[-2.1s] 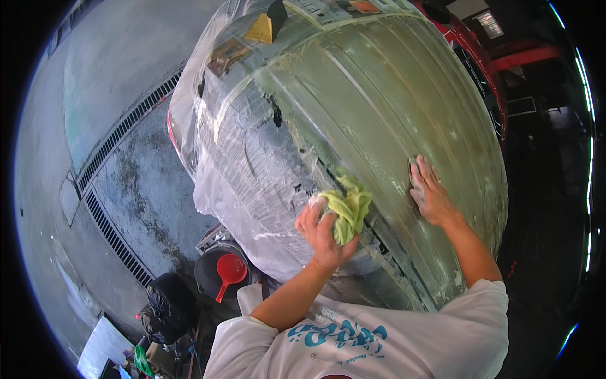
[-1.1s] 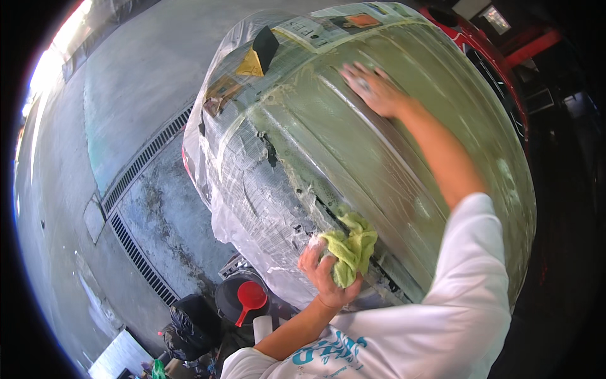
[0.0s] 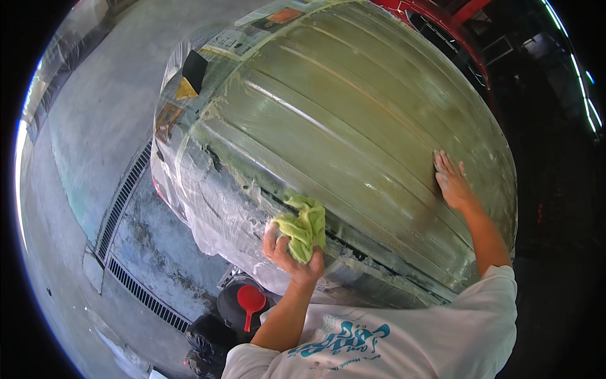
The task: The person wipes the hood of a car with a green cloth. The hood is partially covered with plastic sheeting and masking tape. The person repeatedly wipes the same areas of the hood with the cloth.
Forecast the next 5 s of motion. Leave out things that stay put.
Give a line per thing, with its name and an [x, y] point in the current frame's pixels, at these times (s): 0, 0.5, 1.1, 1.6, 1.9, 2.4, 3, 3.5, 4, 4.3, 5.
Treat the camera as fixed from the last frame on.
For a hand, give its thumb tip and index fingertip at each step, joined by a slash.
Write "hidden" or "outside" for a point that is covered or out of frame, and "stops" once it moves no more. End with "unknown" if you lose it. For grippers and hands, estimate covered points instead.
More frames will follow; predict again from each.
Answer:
green cloth: [303, 226] [292, 223] [290, 208] [329, 236] [442, 318] [370, 348] [387, 361] [402, 373] [508, 279] [493, 251] [361, 181]
dark sanding block: [438, 165] [365, 115] [482, 278] [436, 356] [396, 361] [340, 360] hidden hidden [486, 273] [453, 227] [400, 133]
left hand: [315, 242]/[285, 234] [310, 229]/[276, 227] [297, 214]/[267, 210] [331, 237]/[322, 219] [448, 324]/[443, 303] [368, 350]/[371, 346] [336, 335]/[338, 330] [402, 374]/[403, 370] [515, 279]/[515, 268] [484, 257]/[486, 246] [376, 194]/[351, 169]
right hand: [430, 167]/[429, 146] [358, 116]/[364, 97] [490, 281]/[491, 269] [441, 360]/[441, 353] [355, 370]/[356, 368] [343, 359]/[341, 357] [328, 339]/[326, 339] [380, 360]/[378, 354] [482, 273]/[490, 265] [440, 233]/[451, 217] [386, 140]/[393, 119]

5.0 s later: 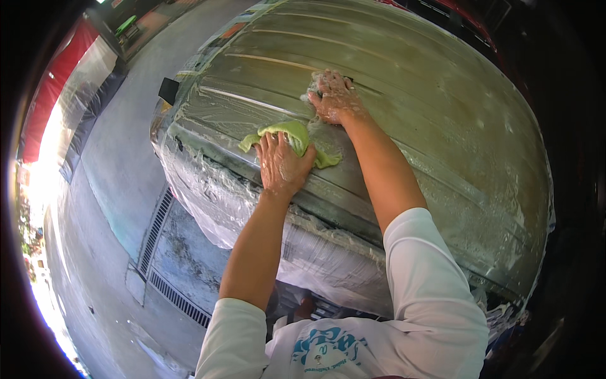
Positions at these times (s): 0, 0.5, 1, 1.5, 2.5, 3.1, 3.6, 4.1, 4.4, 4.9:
green cloth: [289, 138] [285, 138] [281, 134] [292, 123] [285, 135] [291, 135] [291, 134] [283, 133] [289, 135] [279, 136]
dark sanding block: [333, 87] hidden hidden hidden [272, 75] [258, 72] [392, 115] [387, 113] [384, 112] [337, 87]
left hand: [308, 148]/[279, 131] [313, 149]/[287, 135] [316, 148]/[292, 133] [330, 142]/[307, 123] [312, 150]/[288, 133] [317, 155]/[294, 132] [319, 152]/[296, 131] [311, 151]/[286, 131] [317, 154]/[290, 132] [301, 151]/[278, 131]
right hand: [315, 97]/[326, 78] [427, 143]/[432, 124] [361, 109]/[360, 92] [328, 76]/[320, 63] [273, 83]/[271, 71] [256, 75]/[254, 64] [385, 134]/[374, 110] [293, 100]/[292, 81] [372, 116]/[370, 94] [352, 97]/[357, 78]

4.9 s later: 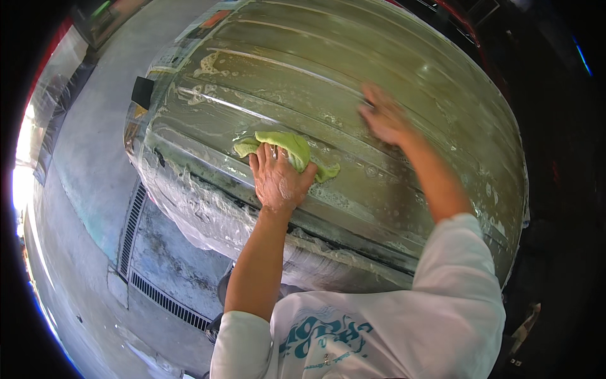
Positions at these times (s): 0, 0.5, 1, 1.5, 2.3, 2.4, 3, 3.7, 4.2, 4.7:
green cloth: [284, 147] [289, 145] [280, 149] [283, 148] [275, 148] [278, 148] [282, 146] [273, 150] [271, 146] [280, 146]
dark sanding block: [346, 94] [300, 67] [402, 118] [472, 172] [447, 146] [464, 155] [433, 135] [468, 158] [464, 159] [335, 70]
left hand: [308, 165]/[283, 141] [306, 163]/[279, 139] [300, 160]/[274, 138] [292, 160]/[270, 139] [288, 158]/[268, 139] [290, 159]/[269, 139] [292, 159]/[272, 138] [284, 158]/[260, 140] [284, 155]/[257, 136] [295, 159]/[269, 135]
right hand: [360, 106]/[366, 85] [294, 71]/[305, 52] [428, 143]/[433, 129] [460, 167]/[459, 162] [450, 140]/[447, 135] [458, 146]/[457, 142] [438, 133]/[436, 129] [463, 156]/[461, 153] [466, 153]/[464, 151] [332, 72]/[333, 70]

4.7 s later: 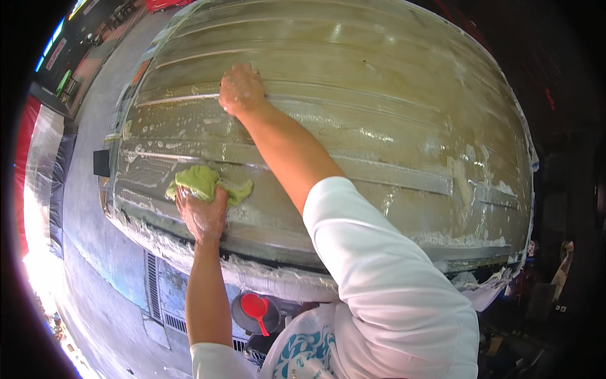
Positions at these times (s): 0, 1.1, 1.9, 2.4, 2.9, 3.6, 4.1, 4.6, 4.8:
green cloth: [202, 182] [206, 181] [209, 179] [212, 174] [198, 183] [195, 186] [197, 183] [197, 184] [201, 176]
dark sanding block: [233, 83] [414, 93] [443, 96] [457, 97] [438, 109] [399, 132] [413, 119] [407, 128] [277, 86]
right hand: [229, 88]/[232, 84] [393, 90]/[394, 85] [351, 79]/[356, 71] [433, 90]/[436, 84] [353, 101]/[354, 88] [397, 136]/[391, 116] [412, 129]/[398, 114] [405, 134]/[394, 116] [274, 112]/[268, 92]

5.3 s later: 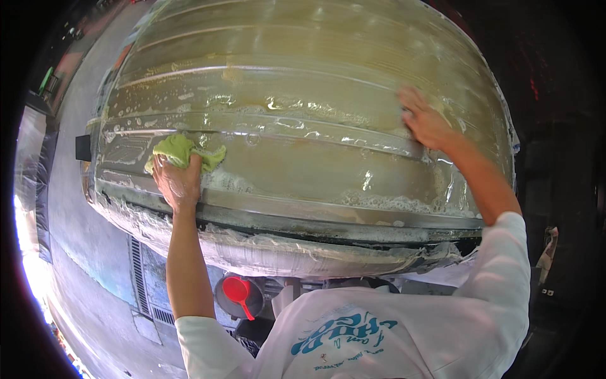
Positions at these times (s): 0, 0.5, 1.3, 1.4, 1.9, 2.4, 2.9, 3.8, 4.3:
dark sanding block: [407, 108] [396, 116] [374, 132] [371, 134] [182, 90] [323, 134] [329, 137] [412, 155] [339, 146]
right hand: [396, 111]/[390, 92] [300, 126]/[288, 108] [266, 124]/[253, 108] [365, 139]/[351, 117] [184, 124]/[175, 109] [323, 159]/[306, 136] [322, 145]/[311, 124] [403, 150]/[401, 141] [337, 151]/[328, 127]

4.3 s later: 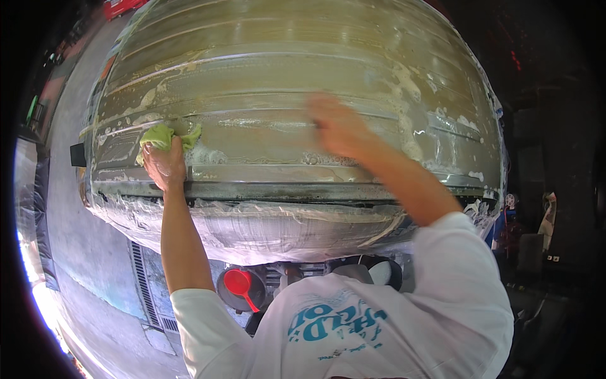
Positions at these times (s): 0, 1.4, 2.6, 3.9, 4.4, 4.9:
dark sanding block: [318, 117] [416, 117] [397, 102] [331, 79] [366, 86] [377, 80]
right hand: [317, 122]/[307, 102] [412, 137]/[396, 121] [401, 116]/[387, 99] [328, 87]/[335, 71] [354, 82]/[363, 77] [367, 85]/[374, 80]

